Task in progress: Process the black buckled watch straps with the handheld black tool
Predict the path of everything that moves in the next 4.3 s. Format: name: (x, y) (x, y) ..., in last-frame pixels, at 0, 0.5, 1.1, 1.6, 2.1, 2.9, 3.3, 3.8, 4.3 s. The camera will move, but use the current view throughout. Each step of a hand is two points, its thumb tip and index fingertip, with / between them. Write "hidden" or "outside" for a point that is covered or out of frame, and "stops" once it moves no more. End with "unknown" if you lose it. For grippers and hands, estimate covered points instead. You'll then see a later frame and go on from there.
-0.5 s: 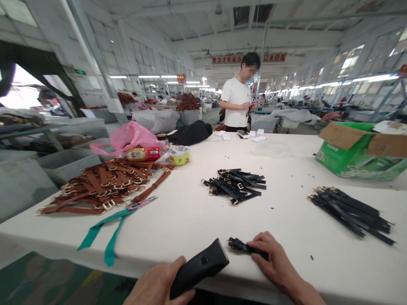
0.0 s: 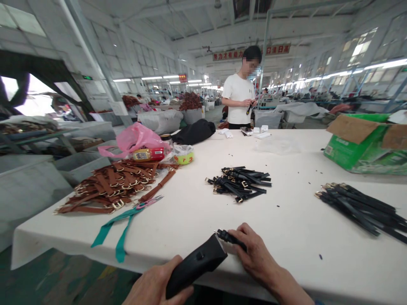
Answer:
black handheld trimmer: hidden hidden (217, 249) (217, 251) (216, 250) (217, 252) (221, 251) (221, 243) (229, 240)
black buckled strap: (235, 241) (244, 249) (258, 249) (258, 251) (256, 251) (261, 254) stops
right hand: (238, 245)/(226, 237) (257, 257)/(242, 250) (245, 256)/(240, 246) (250, 253)/(247, 250) (248, 255)/(247, 251) (246, 246)/(247, 253) (245, 240)/(244, 245) (251, 243)/(248, 246) (253, 253)/(249, 251)

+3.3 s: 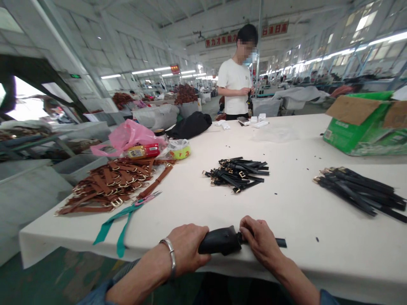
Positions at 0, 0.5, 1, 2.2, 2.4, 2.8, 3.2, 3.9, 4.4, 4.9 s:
black handheld trimmer: (219, 241) (218, 233) (227, 230) (215, 230) (214, 230) (231, 234) (232, 233) (230, 233) (227, 224) (234, 218)
left hand: (205, 255)/(204, 246) (208, 247)/(206, 239) (214, 243)/(212, 234) (207, 244)/(205, 235) (205, 245)/(202, 235) (225, 248)/(222, 236) (224, 243)/(222, 233) (220, 241)/(216, 232) (219, 237)/(216, 230) (227, 231)/(222, 225)
right hand: (243, 229)/(242, 234) (248, 231)/(246, 234) (251, 241)/(247, 239) (252, 243)/(248, 231) (257, 245)/(251, 234) (260, 245)/(254, 236) (264, 247)/(256, 237) (264, 247)/(257, 233) (266, 247)/(256, 230) (266, 247)/(256, 226)

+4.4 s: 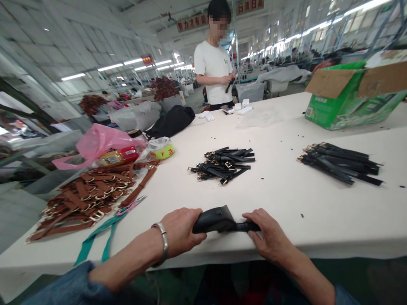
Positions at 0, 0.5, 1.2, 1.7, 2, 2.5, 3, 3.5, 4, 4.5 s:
black handheld trimmer: (213, 220) (220, 213) (209, 210) (212, 213) (211, 226) (212, 218) (201, 236) (199, 236) (238, 214) (265, 217)
left hand: (204, 235)/(201, 228) (213, 227)/(209, 222) (203, 225)/(199, 221) (205, 227)/(202, 222) (204, 236)/(201, 229) (206, 232)/(202, 227) (192, 254)/(191, 247) (194, 252)/(194, 245) (233, 229)/(226, 223) (259, 230)/(250, 220)
right hand: (254, 234)/(244, 220) (255, 234)/(243, 216) (255, 234)/(244, 213) (255, 234)/(243, 215) (254, 234)/(243, 215) (247, 234)/(243, 229) (239, 235)/(235, 230) (231, 236)/(229, 227) (228, 254)/(227, 229) (228, 255)/(226, 231)

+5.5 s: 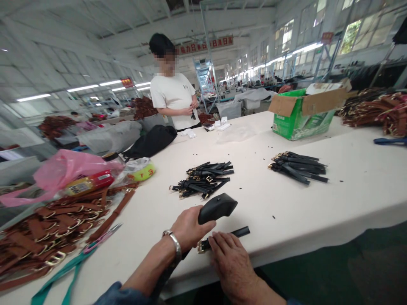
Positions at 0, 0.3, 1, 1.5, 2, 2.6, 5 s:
black handheld trimmer: (217, 208) (193, 222) (193, 248) (197, 235) (193, 238) (199, 245) (168, 235)
black buckled strap: (225, 239) (229, 242) (232, 231) (232, 231) (234, 232) (235, 231) (280, 188)
left hand: (214, 222)/(209, 220) (189, 236)/(185, 235) (184, 266)/(181, 258) (191, 250)/(188, 246) (184, 257)/(181, 252) (188, 264)/(185, 257) (165, 249)/(166, 248)
right hand: (213, 261)/(209, 238) (222, 247)/(211, 239) (228, 240)/(218, 232) (228, 239)/(218, 231) (228, 240)/(218, 232) (228, 239)/(219, 234) (208, 198)/(203, 200)

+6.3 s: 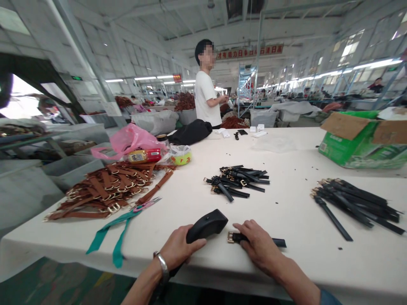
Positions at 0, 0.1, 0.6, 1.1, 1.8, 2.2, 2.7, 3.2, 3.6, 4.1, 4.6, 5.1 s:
black handheld trimmer: (207, 226) (210, 230) (227, 232) (226, 235) (232, 236) (232, 234) (227, 222) (234, 235) (237, 230) (239, 232) (238, 234) (213, 231)
left hand: (205, 239)/(201, 238) (209, 244)/(202, 241) (223, 247)/(217, 239) (220, 247)/(214, 240) (225, 247)/(221, 237) (224, 243)/(221, 235) (220, 234)/(216, 228) (227, 246)/(223, 236) (230, 241)/(225, 233) (231, 246)/(226, 236) (229, 248)/(224, 238) (208, 247)/(203, 242)
right hand: (246, 242)/(233, 230) (247, 243)/(239, 229) (248, 241)/(245, 236) (258, 246)/(250, 236) (260, 247)/(255, 220) (260, 248)/(256, 220) (261, 248)/(256, 221) (261, 249)/(256, 222) (261, 248)/(256, 223) (261, 248)/(256, 223) (259, 247)/(254, 225) (257, 240)/(251, 240)

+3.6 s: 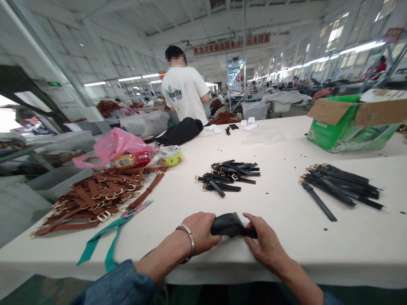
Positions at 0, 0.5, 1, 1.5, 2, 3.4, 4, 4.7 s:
black handheld trimmer: (226, 225) (229, 227) (227, 229) (202, 228) (216, 241) (221, 234) (227, 225) (209, 234)
left hand: (220, 236)/(215, 229) (221, 241)/(216, 231) (219, 243)/(215, 234) (196, 245)/(193, 240) (208, 256)/(203, 248) (213, 250)/(209, 242) (219, 238)/(214, 234) (202, 250)/(198, 245)
right hand: (252, 239)/(245, 215) (252, 239)/(245, 216) (250, 238)/(244, 217) (247, 232)/(242, 233) (242, 236)/(238, 235) (248, 231)/(241, 225) (251, 236)/(242, 225) (250, 235)/(245, 232)

